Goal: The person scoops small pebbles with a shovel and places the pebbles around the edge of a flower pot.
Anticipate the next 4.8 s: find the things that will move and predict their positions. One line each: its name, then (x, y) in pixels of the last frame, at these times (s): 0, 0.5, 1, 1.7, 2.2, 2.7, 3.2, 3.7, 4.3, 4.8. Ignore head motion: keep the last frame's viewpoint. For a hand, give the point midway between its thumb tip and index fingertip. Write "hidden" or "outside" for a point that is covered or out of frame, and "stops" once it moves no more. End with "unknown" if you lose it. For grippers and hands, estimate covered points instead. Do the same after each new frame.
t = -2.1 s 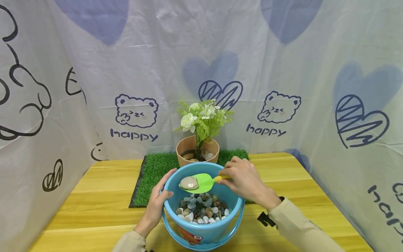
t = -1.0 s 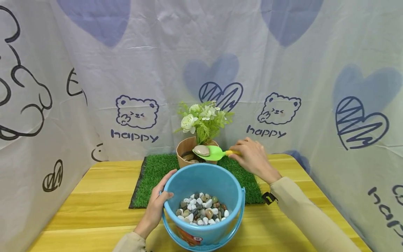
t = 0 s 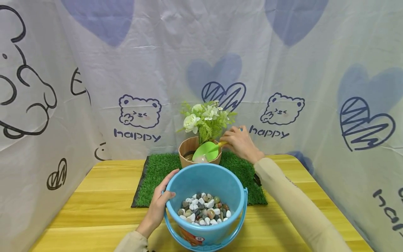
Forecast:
green toy shovel with yellow handle: (210, 150) (211, 148) (212, 148) (211, 150) (210, 159) (212, 181) (216, 194) (220, 208) (214, 186) (221, 199)
right hand: (219, 144) (222, 143) (223, 144) (225, 149) (224, 158) (229, 175) (232, 181) (232, 188) (226, 178) (230, 183)

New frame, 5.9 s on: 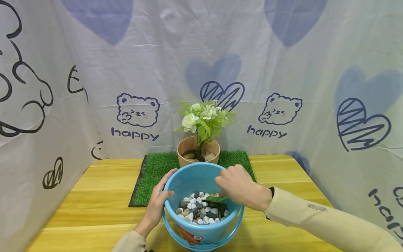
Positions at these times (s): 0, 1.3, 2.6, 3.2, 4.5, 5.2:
green toy shovel with yellow handle: (217, 200) (208, 186) (198, 185) (200, 181) (206, 173) (209, 151)
pair of small brown pebbles: hidden (198, 185) (180, 187) (183, 182) (197, 172) (200, 150)
right hand: (221, 191) (221, 181) (211, 174) (216, 172) (220, 166) (219, 150)

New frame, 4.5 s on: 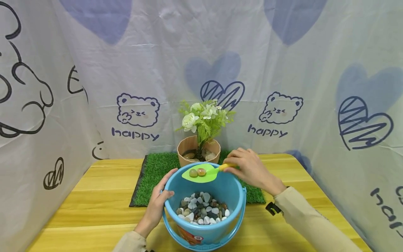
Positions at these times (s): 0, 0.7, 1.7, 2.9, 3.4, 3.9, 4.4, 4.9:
green toy shovel with yellow handle: (207, 173) (209, 151) (207, 150) (204, 155) (200, 162) (205, 165) (208, 170) (217, 170)
pair of small brown pebbles: (198, 172) (200, 149) hidden hidden hidden hidden hidden hidden
right hand: (221, 166) (220, 150) (217, 146) (218, 156) (217, 162) (221, 166) (226, 173) (232, 176)

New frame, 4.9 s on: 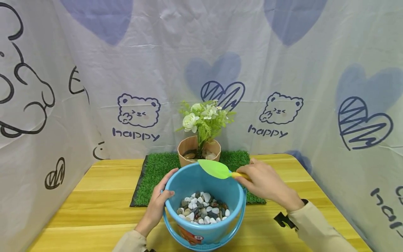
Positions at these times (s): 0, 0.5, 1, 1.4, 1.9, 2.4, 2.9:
green toy shovel with yellow handle: (218, 170) (231, 156) (247, 165) (252, 184) (252, 191) stops
right hand: (232, 176) (238, 168) (249, 179) (254, 199) (252, 207) stops

